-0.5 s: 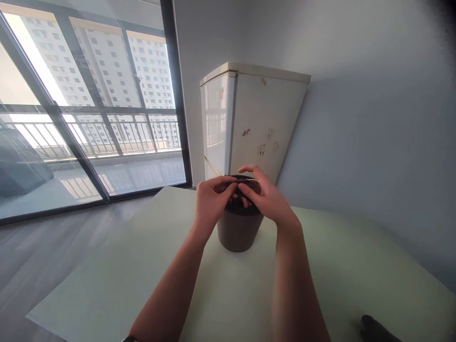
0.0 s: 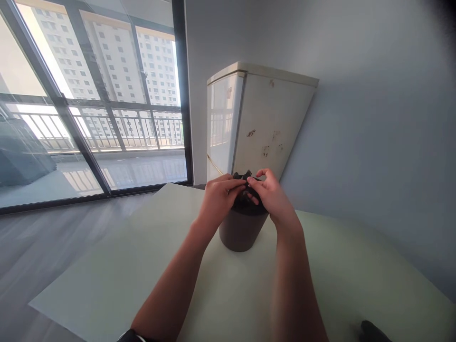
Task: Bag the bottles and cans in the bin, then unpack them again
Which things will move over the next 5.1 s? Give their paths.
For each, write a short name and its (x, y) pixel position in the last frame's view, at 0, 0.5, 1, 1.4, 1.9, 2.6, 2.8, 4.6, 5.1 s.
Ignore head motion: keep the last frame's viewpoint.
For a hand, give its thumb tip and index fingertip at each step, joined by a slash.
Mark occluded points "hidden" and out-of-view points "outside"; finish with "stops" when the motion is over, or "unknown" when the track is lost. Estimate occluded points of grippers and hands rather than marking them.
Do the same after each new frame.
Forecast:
filled black plastic bag: (243, 197) (245, 199) (241, 197) (244, 196) (247, 199) (246, 198) (246, 189) hidden (419, 332)
left hand: (241, 185)/(250, 184) (242, 182)/(242, 193) (239, 179)/(240, 181) (225, 185)/(228, 185) (245, 192)/(245, 179) (247, 184)/(247, 171) (229, 171)/(224, 162) (213, 195)/(204, 203) (210, 194)/(201, 202)
right hand: (248, 175)/(256, 177) (252, 190)/(247, 195) (247, 186)/(250, 196) (267, 191)/(273, 202) (257, 178)/(255, 181) (251, 187)/(241, 191) (263, 175)/(257, 171) unknown

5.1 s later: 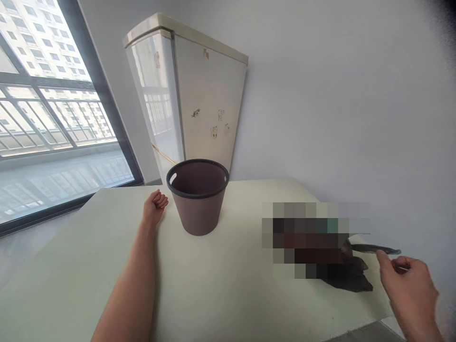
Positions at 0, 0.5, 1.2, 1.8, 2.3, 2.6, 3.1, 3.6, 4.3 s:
empty black bin liner: (349, 276) (316, 299) (227, 181) (220, 191) (208, 193) (214, 172) (239, 217) (241, 247) (234, 231)
left hand: (162, 190)/(153, 202) (137, 192)/(134, 206) (185, 168)/(178, 177) (145, 153)/(156, 169) (149, 150)/(155, 167) (127, 155)/(114, 156) (225, 209)/(227, 207) (161, 209)/(148, 211) (24, 242)/outside
right hand: (363, 254)/(374, 269) (333, 303)/(334, 313) (243, 153)/(239, 161) (268, 146)/(262, 153) (242, 165)/(228, 159) (274, 149)/(275, 144) (245, 180)/(235, 171) (291, 215)/(283, 207) (326, 244)/(295, 227)

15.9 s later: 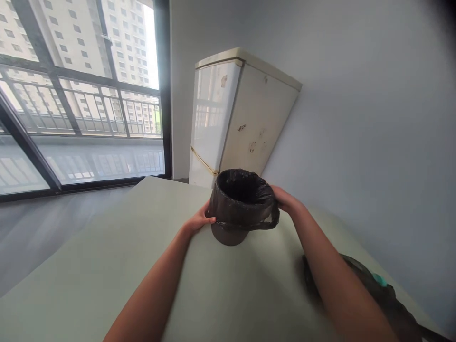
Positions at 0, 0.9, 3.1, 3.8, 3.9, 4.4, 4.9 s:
mauve waste bin with black rim: (235, 217) (247, 212) (324, 219) (328, 219) (330, 219) (344, 216) (344, 216)
empty black bin liner: (244, 199) (254, 192) (327, 201) (349, 202) (351, 200) (362, 203) (362, 203)
left hand: (217, 219)/(221, 199) (209, 197)/(221, 199) (214, 200)/(222, 203) (214, 200)/(223, 202) (214, 200)/(223, 202) (220, 208)/(224, 209) (222, 210)/(224, 210)
right hand: (261, 178)/(256, 190) (263, 213)/(262, 213) (345, 203)/(340, 202) (317, 205)/(315, 204) (319, 206)/(317, 206) (322, 206)/(323, 209) (327, 200)/(335, 213)

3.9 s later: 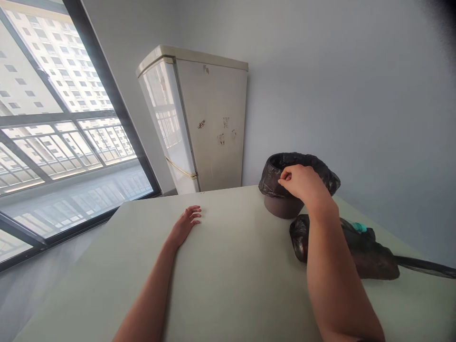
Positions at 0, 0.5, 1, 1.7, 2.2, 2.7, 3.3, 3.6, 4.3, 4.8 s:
filled black plastic bag: (355, 251) (355, 251) (355, 251) (355, 251) (355, 251) (355, 251) (257, 251) (225, 241) stops
clear plastic bottle with teal cap: hidden hidden hidden hidden hidden hidden (320, 240) (320, 240) (315, 234) (309, 237)
left hand: (188, 209)/(199, 207) (197, 214)/(203, 213) (199, 216)/(203, 215) (200, 216)/(203, 215) (200, 217)/(203, 215) (201, 217)/(203, 216) (200, 217)/(202, 217) (198, 215)/(201, 216) (199, 215)/(202, 216) (191, 212)/(194, 213)
right hand: (283, 182)/(282, 182) (286, 181)/(288, 183) (283, 176)/(292, 186) (282, 177)/(307, 184) (299, 222)/(340, 255) (393, 232)/(390, 242) (278, 253)/(279, 251) (243, 249)/(245, 243) (305, 229)/(296, 224) (300, 242)/(286, 225)

